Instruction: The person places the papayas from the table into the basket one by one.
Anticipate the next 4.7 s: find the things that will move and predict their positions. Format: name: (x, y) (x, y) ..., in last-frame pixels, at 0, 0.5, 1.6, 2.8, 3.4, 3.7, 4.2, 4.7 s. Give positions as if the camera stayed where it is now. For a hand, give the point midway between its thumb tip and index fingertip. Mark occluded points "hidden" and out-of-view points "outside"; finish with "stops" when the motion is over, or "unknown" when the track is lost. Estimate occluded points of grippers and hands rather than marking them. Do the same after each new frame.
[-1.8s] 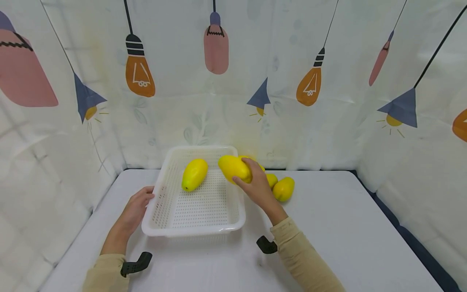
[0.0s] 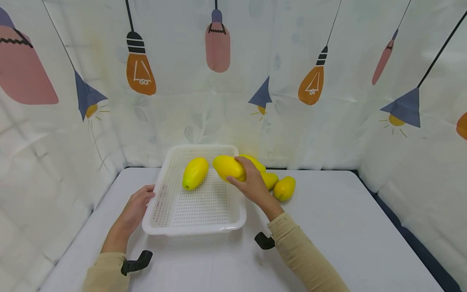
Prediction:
large yellow papaya: (229, 169) (229, 168) (226, 168) (217, 200) stops
right hand: (223, 168) (224, 168) (221, 167) (221, 169) (224, 168) (226, 168) (230, 168) (235, 168)

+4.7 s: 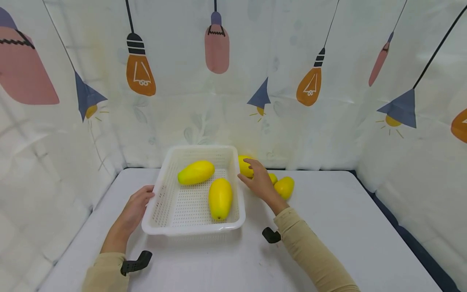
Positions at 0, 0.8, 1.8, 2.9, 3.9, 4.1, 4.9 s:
right hand: (234, 169) (239, 168) (246, 169) (251, 170) (260, 172) (263, 172) (268, 173)

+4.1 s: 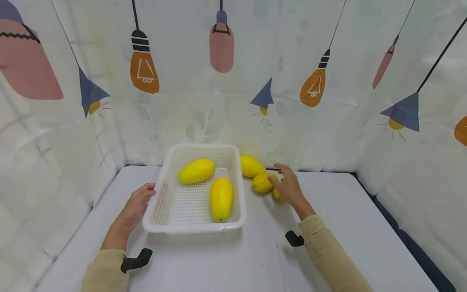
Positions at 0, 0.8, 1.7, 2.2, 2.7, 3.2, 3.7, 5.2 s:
right hand: (265, 172) (269, 173) (275, 175) (276, 177) stops

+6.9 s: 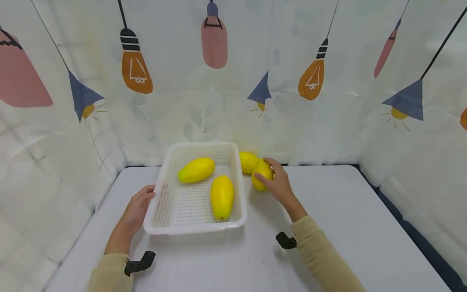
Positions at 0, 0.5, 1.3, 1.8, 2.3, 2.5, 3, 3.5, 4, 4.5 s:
small yellow papaya: (262, 175) (257, 176) (248, 175) (247, 177) (244, 179) (243, 179) (227, 187) (219, 207) stops
right hand: (253, 167) (248, 166) (238, 167) (236, 169) (233, 171) (231, 171) (229, 172) (237, 170) (244, 169) (250, 169)

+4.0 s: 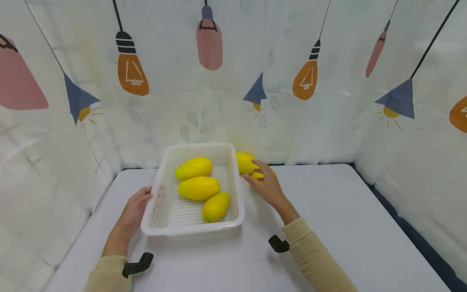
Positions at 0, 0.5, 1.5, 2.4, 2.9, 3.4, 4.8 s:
right hand: (241, 169) (247, 169) (253, 171) (255, 172) stops

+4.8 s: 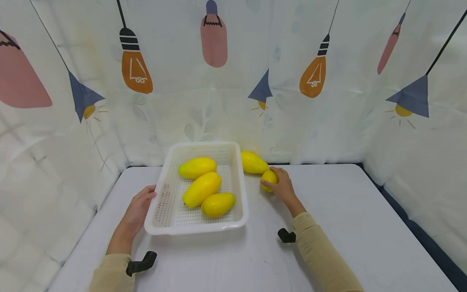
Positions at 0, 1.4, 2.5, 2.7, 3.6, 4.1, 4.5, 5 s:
small yellow papaya: (269, 181) (270, 179) (264, 173) (262, 172) (254, 171) (250, 171) (246, 172) (240, 170)
right hand: (260, 175) (259, 172) (253, 168) (251, 167) (243, 167) (238, 167) (235, 168) (231, 168)

